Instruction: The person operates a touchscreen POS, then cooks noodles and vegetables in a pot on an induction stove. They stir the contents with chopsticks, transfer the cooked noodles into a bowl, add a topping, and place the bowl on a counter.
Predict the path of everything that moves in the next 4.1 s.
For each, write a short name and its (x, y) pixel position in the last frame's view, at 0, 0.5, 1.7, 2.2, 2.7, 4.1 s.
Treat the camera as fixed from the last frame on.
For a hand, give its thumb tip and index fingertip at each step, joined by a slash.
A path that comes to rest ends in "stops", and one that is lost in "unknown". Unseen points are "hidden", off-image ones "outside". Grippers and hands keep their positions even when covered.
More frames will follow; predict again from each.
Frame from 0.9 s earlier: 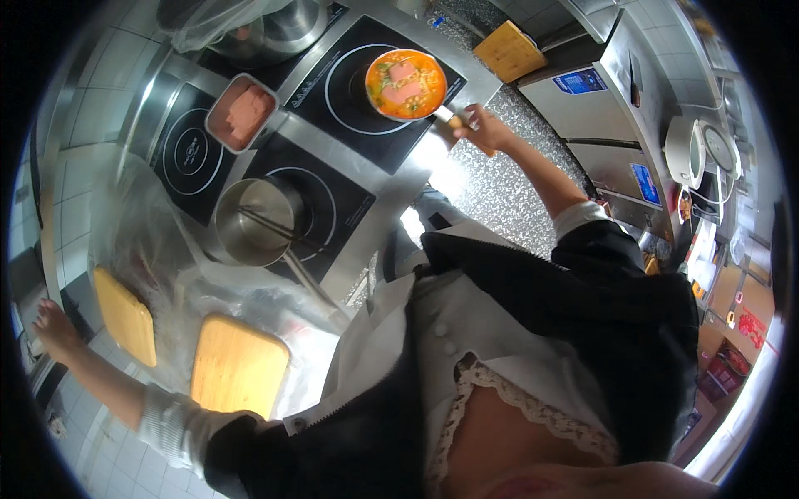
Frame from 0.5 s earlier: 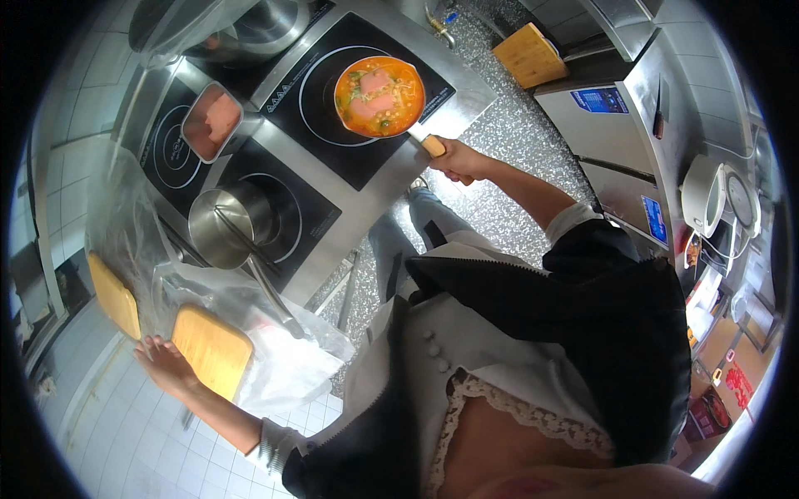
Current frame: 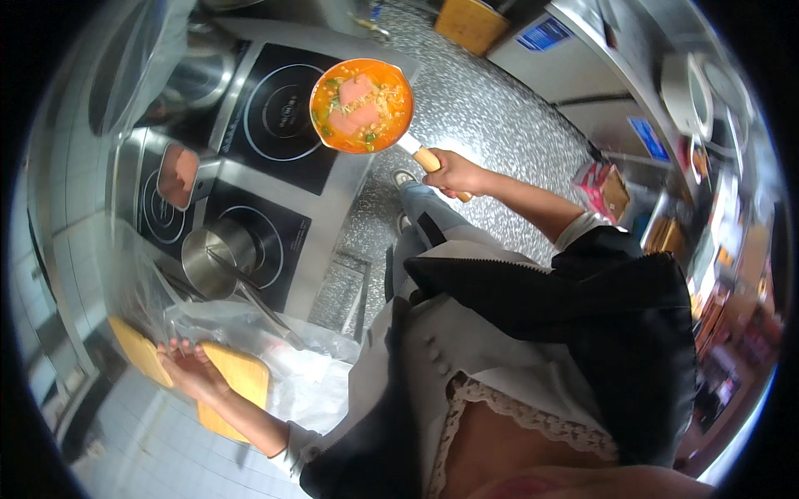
saucepan of noodle soup with wooden handle: (362, 106) (547, 176) (678, 312) (707, 321) (706, 345) (685, 354)
left hand: (159, 355)/(163, 340) (245, 193)/(247, 165) (707, 207)/(699, 200) (720, 227)/(713, 218) (720, 247)/(714, 239) (706, 278)/(701, 275)
right hand: (428, 181)/(421, 170) (540, 276)/(537, 255) (655, 336)/(654, 332) (688, 342)/(687, 339) (689, 359)/(688, 358) (666, 358)/(664, 361)

